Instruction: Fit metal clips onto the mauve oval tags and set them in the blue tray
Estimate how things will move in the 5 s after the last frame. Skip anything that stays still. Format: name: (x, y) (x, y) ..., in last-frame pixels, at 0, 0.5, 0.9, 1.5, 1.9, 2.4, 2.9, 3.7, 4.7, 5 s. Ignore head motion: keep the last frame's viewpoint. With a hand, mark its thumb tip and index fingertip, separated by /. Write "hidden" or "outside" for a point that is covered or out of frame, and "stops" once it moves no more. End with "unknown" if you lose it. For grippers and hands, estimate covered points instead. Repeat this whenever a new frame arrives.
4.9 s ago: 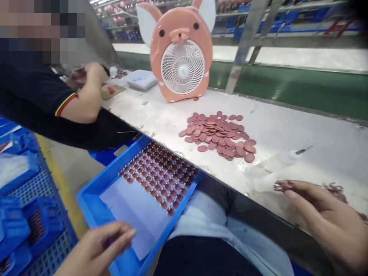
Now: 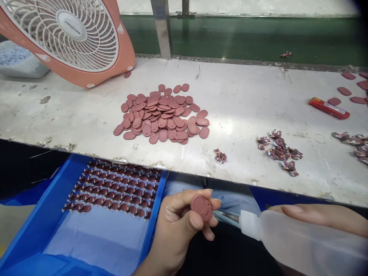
mauve oval tag: (201, 208) (202, 208) (198, 205) (183, 201) (181, 202) (194, 205) (202, 213) (203, 217) (216, 268) (207, 229)
small brown and silver clip: (220, 156) (220, 156) (220, 156) (220, 156) (222, 156) (234, 158) (220, 211) (210, 226) (213, 258) (214, 270)
left hand: (201, 217)/(208, 196) (199, 215)/(208, 195) (195, 212)/(204, 192) (185, 204)/(187, 185) (181, 201)/(187, 185) (193, 200)/(202, 190) (199, 207)/(209, 219) (201, 210)/(213, 218) outside/(223, 268) (209, 244)/(220, 231)

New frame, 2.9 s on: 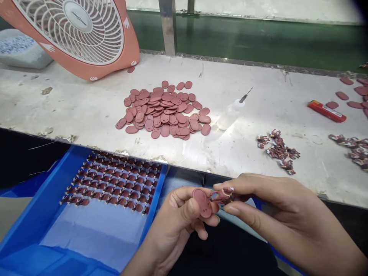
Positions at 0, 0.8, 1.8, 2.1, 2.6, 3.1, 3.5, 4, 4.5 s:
mauve oval tag: (202, 203) (203, 207) (221, 253) (209, 217) (204, 201) (199, 203) (193, 214) (184, 211) (183, 180)
small brown and silver clip: (223, 195) (213, 210) (219, 238) (220, 247) (212, 218) (208, 220) (199, 226) (188, 222) (171, 197)
left hand: (200, 197)/(209, 210) (202, 200)/(213, 209) outside/(223, 252) (210, 230)/(220, 220) (208, 200)/(215, 204) (203, 200)/(211, 203) (190, 205)/(204, 208) (182, 197)/(193, 215) (181, 201)/(174, 192)
right hand: (224, 203)/(215, 202) (222, 211)/(203, 210) unknown

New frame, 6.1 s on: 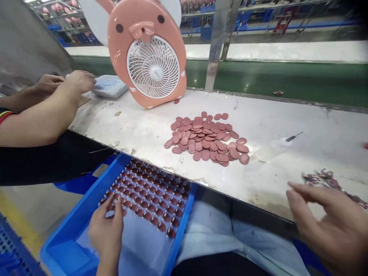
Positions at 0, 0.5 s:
clear needle-tip glue bottle: (272, 150) (282, 149)
left hand: (124, 197)/(118, 193) (205, 187)/(212, 179)
right hand: (281, 192)/(289, 181) (269, 156)/(272, 155)

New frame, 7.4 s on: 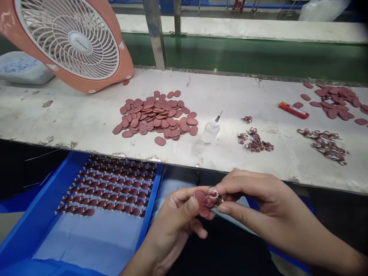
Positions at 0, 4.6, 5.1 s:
mauve oval tag: (202, 203) (210, 196) (202, 193)
small brown and silver clip: (213, 199) (218, 213) (210, 205)
left hand: (201, 195)/(210, 193) (214, 193)/(214, 195) (206, 195)/(207, 187)
right hand: (216, 202)/(207, 199) (241, 199)/(228, 189) (222, 202)/(215, 212)

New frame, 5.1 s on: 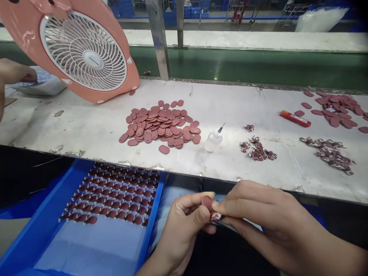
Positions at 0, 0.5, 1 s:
mauve oval tag: (208, 205) (197, 198) (192, 197)
small brown and silver clip: (216, 217) (200, 198) (197, 200)
left hand: (211, 207)/(212, 198) (192, 191)/(203, 189) (186, 193)/(199, 195)
right hand: (227, 215)/(220, 226) (218, 207)/(206, 187) (206, 207)/(192, 192)

